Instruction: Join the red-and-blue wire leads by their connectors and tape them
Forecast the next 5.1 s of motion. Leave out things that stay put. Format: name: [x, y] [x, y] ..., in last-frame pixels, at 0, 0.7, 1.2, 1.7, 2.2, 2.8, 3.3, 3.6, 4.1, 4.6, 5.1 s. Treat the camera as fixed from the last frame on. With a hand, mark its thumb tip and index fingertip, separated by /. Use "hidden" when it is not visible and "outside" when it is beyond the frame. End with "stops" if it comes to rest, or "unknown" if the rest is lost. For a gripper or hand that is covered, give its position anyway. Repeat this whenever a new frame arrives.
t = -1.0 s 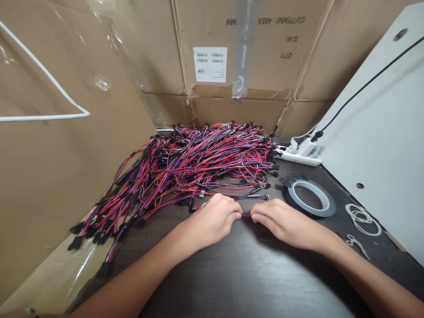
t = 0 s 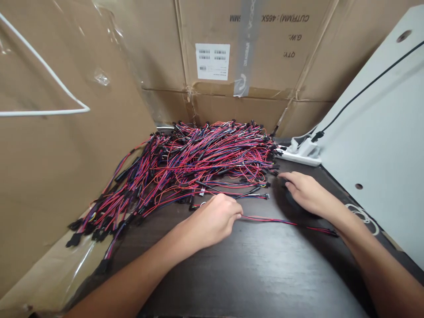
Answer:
red-and-blue wire lead: [255, 218] [255, 218] [254, 217] [254, 215] [247, 201] [238, 202] [243, 208] [247, 209] [248, 210] [253, 203] [256, 199]
small piece of tape: hidden hidden hidden hidden [245, 172] [246, 180] [244, 182] [240, 185] [239, 186] [256, 182] [264, 179]
left hand: [239, 214]/[238, 226] [239, 213]/[238, 225] [238, 213]/[239, 224] [238, 210]/[240, 219] [235, 199]/[239, 206] [216, 198]/[219, 206] [231, 211]/[232, 213] [244, 213]/[244, 214] [238, 213]/[246, 219] [236, 212]/[244, 214] [234, 208]/[242, 211]
right hand: [288, 181]/[278, 178] [292, 183]/[291, 186] [297, 181]/[297, 182] [301, 176]/[300, 176] [257, 195]/[247, 174] [260, 198]/[246, 184] [262, 203]/[245, 187] [259, 208]/[242, 191] [257, 208]/[240, 189] [269, 198]/[258, 186] [280, 193]/[268, 182]

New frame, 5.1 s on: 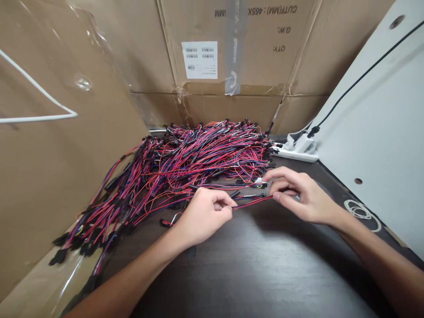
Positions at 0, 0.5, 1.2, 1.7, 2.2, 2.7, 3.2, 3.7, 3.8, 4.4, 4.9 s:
red-and-blue wire lead: [252, 202] [256, 197] [258, 193] [253, 191] [247, 199] [245, 203] [257, 205] [256, 204] [256, 205] [256, 209] [254, 208]
small piece of tape: [259, 180] [270, 173] [273, 164] [270, 164] [253, 173] [245, 178] [246, 179] [243, 184] [243, 184] [240, 184] [247, 182]
left hand: [229, 213]/[238, 215] [232, 206]/[237, 209] [232, 204]/[238, 204] [224, 197]/[229, 202] [223, 198]/[229, 205] [233, 208]/[232, 198] [256, 208]/[256, 209] [251, 204]/[254, 214] [250, 205]/[254, 216] [252, 210]/[253, 221] [243, 210]/[243, 218]
right hand: [277, 194]/[264, 184] [284, 188]/[275, 176] [286, 183]/[279, 168] [284, 184]/[274, 167] [271, 194]/[256, 176] [264, 198]/[248, 182] [264, 200]/[249, 183] [263, 205]/[244, 188] [263, 206]/[243, 189] [261, 208]/[241, 187] [268, 205]/[250, 187]

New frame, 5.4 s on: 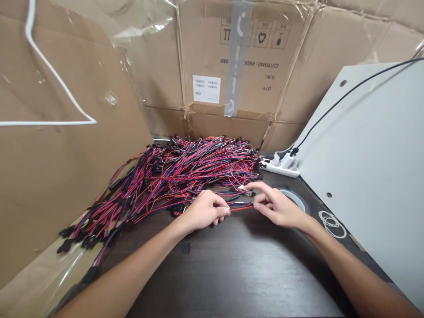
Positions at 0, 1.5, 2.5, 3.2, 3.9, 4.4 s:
red-and-blue wire lead: [242, 208] [242, 216] [240, 216] [238, 218] [240, 214] [241, 211]
small piece of tape: [241, 187] [231, 194] [228, 193] [230, 194] [240, 186] [246, 182]
left hand: [228, 211]/[228, 219] [236, 217]/[239, 222] [236, 216]/[239, 221] [232, 218]/[232, 222] [230, 217]/[226, 219] [228, 217]/[224, 218]
right hand: [256, 206]/[244, 191] [249, 213]/[233, 197] [243, 216]/[228, 196] [247, 216]/[232, 197] [256, 210]/[242, 190] [259, 205]/[248, 185]

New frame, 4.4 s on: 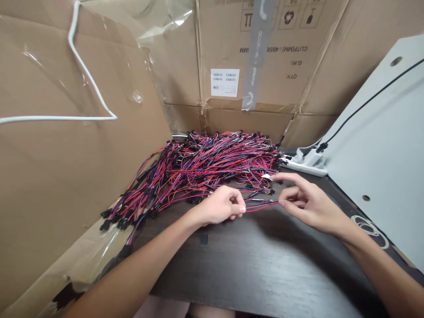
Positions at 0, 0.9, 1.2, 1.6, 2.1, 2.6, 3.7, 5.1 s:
red-and-blue wire lead: [260, 207] [261, 202] [261, 202] [260, 203] [256, 203] [252, 208] [251, 208] [246, 215]
small piece of tape: [266, 177] [270, 177] [270, 176] [267, 176] [261, 179] [245, 187] stops
left hand: [245, 211]/[242, 212] [240, 204]/[238, 207] [239, 204]/[239, 209] [239, 201]/[242, 208] [239, 199]/[242, 207] [243, 205]/[248, 215] [245, 207]/[248, 216] [236, 217]/[236, 223]
right hand: [281, 202]/[268, 180] [284, 198]/[273, 181] [285, 199]/[274, 180] [284, 200]/[269, 179] [278, 204]/[262, 183] [261, 210]/[246, 191] [259, 210]/[248, 191] [255, 214]/[245, 191]

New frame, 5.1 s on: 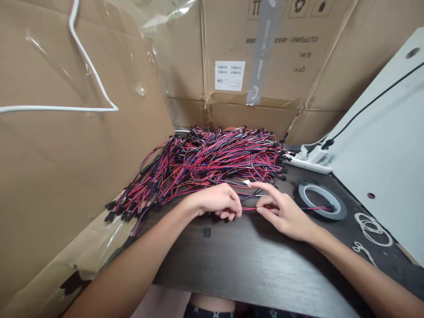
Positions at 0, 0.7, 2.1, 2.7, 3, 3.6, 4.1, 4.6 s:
red-and-blue wire lead: [249, 209] [250, 209] [251, 198] [251, 195] [252, 196] [255, 188] stops
small piece of tape: [247, 183] [247, 183] [261, 172] [263, 170] [262, 171] [268, 166] stops
left hand: [239, 212]/[239, 217] [242, 214]/[242, 219] [225, 194]/[230, 198] [226, 193]/[230, 197] [227, 194]/[227, 198] [230, 184]/[230, 190] [227, 176]/[234, 169] [234, 174]/[230, 178]
right hand: [258, 208]/[248, 186] [261, 209]/[248, 186] [267, 199]/[261, 175] [269, 198]/[264, 173] [269, 199]/[263, 174] [273, 195]/[269, 169] stops

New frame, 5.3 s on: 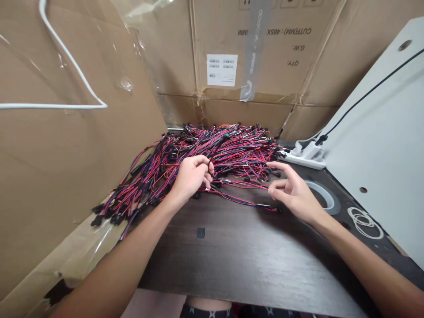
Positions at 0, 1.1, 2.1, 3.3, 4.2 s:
red-and-blue wire lead: [248, 185] [246, 186] [256, 205] [252, 202] [247, 202]
small piece of tape: [264, 163] [260, 165] [245, 174] [252, 173] [241, 173]
black cable with barrel connector: [222, 146] [236, 229] [239, 255] [249, 235] [257, 232]
left hand: [208, 171]/[212, 171] [216, 180]/[221, 183] [252, 207]/[253, 210] [238, 199]/[239, 205] [240, 198]/[239, 207]
right hand: [268, 190]/[265, 166] [268, 193]/[261, 167] [258, 206]/[246, 177] [265, 202]/[252, 176] [253, 203]/[243, 175]

